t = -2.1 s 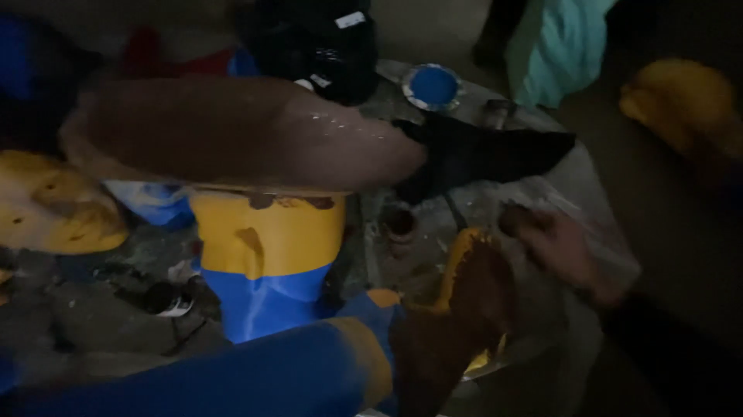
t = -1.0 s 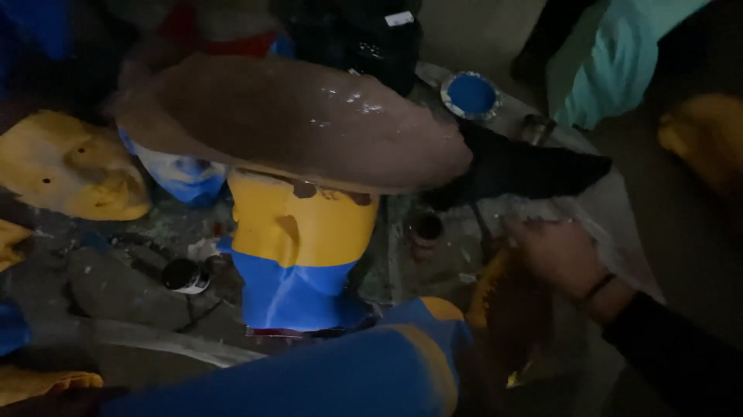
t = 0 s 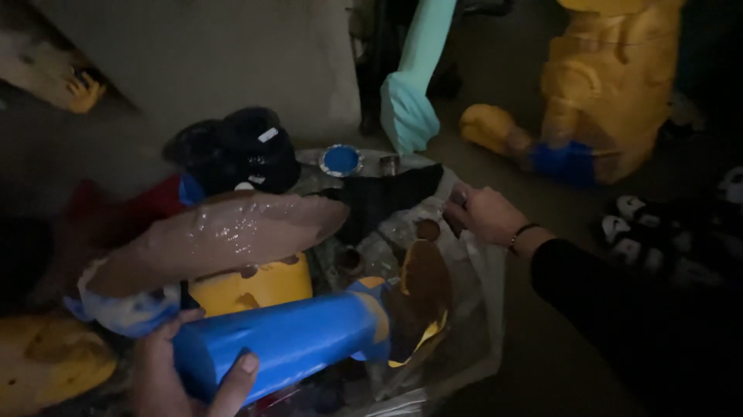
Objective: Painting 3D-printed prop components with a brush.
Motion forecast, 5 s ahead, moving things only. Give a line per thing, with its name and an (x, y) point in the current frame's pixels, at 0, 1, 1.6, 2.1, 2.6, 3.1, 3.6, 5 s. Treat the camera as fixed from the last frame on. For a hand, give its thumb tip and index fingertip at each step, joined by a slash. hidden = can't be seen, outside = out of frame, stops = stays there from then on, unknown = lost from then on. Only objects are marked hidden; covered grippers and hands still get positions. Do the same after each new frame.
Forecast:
blue prop leg with yellow and brown boot: (319, 332) (409, 401) (350, 413) outside (332, 409) hidden hidden outside
small paintbrush: (457, 211) (476, 228) (439, 226) (445, 218) (436, 254) (436, 292) (421, 283) (423, 290)
left hand: (247, 358)/(191, 316) outside/(269, 412) unknown
right hand: (448, 207)/(457, 203) (474, 218)/(473, 214) (436, 222)/(438, 221) (444, 211)/(445, 210) (434, 244)/(436, 256) (434, 281)/(440, 276) (421, 279)/(420, 265) (424, 295)/(425, 289)

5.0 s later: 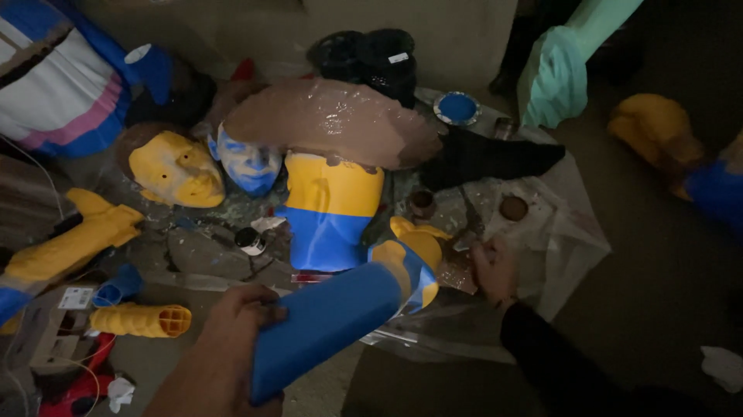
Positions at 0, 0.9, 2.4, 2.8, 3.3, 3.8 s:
blue prop leg with yellow and brown boot: (354, 305) (360, 300) (354, 287) stops
small paintbrush: (474, 246) (466, 291) (512, 303) (523, 285) (530, 291) (496, 263)
left hand: (275, 340)/(278, 308) (296, 392)/(301, 300) (401, 283)/(406, 280) (398, 278)/(397, 278) (401, 279)/(405, 278) (401, 278)/(408, 275)
right hand: (472, 250)/(476, 246) (480, 276)/(474, 271) (507, 298)/(522, 295) (528, 276)/(535, 283) (519, 274)/(529, 275) (496, 277)/(500, 277)

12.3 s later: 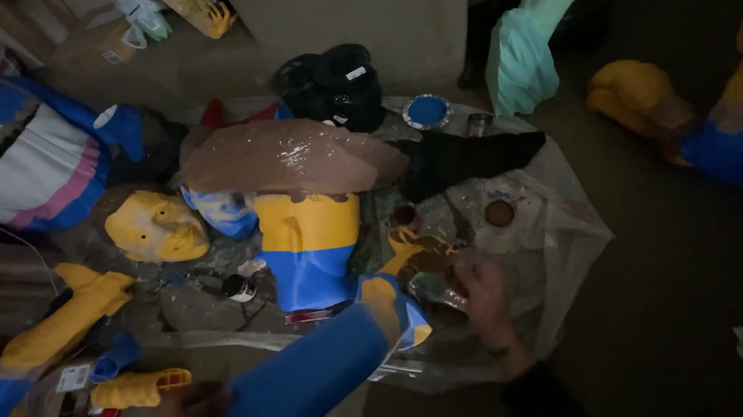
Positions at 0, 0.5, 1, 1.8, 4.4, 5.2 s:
small paintbrush: (439, 281) (431, 249) (442, 229) (401, 229) (496, 229) (518, 253)
right hand: (460, 262)/(457, 281) (428, 248)/(434, 250) (443, 234)/(444, 232) (399, 242)/(413, 242) (491, 230)/(498, 228) (505, 241)/(513, 236)

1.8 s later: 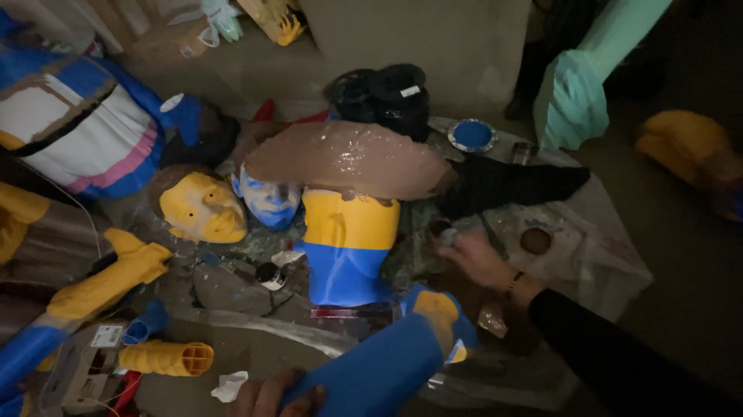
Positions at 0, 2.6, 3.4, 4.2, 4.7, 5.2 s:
small paintbrush: (446, 240) (531, 254) (552, 281) (485, 234) (500, 240) (484, 232)
right hand: (443, 252)/(455, 253) (526, 255)/(533, 253) (540, 267)/(548, 263) (484, 230)/(497, 241) (500, 230)/(502, 244) (480, 225)/(490, 232)

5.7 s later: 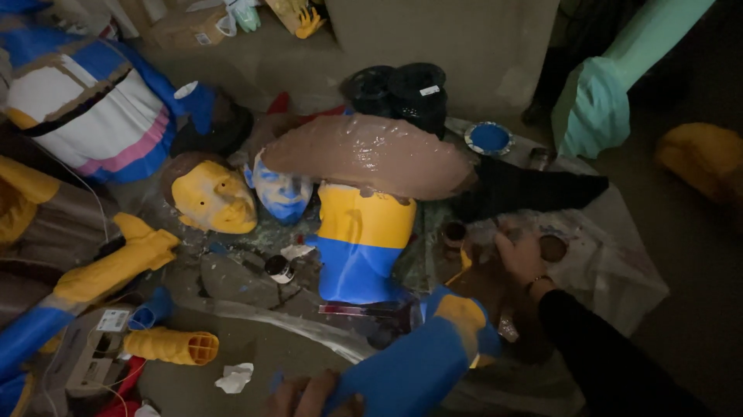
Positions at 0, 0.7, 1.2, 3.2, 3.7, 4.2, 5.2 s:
blue prop leg with yellow and brown boot: (426, 357) (424, 357) (424, 358) hidden hidden (412, 359) (472, 350)
small paintbrush: (502, 232) (500, 229) (506, 240) (503, 236) (492, 263) (534, 301) (516, 280)
right hand: (498, 234)/(513, 251) (508, 216)/(514, 232) (516, 227)/(516, 239) (491, 248)/(500, 245) (486, 246)/(492, 270) (529, 291)/(529, 307) (524, 311)/(536, 319)

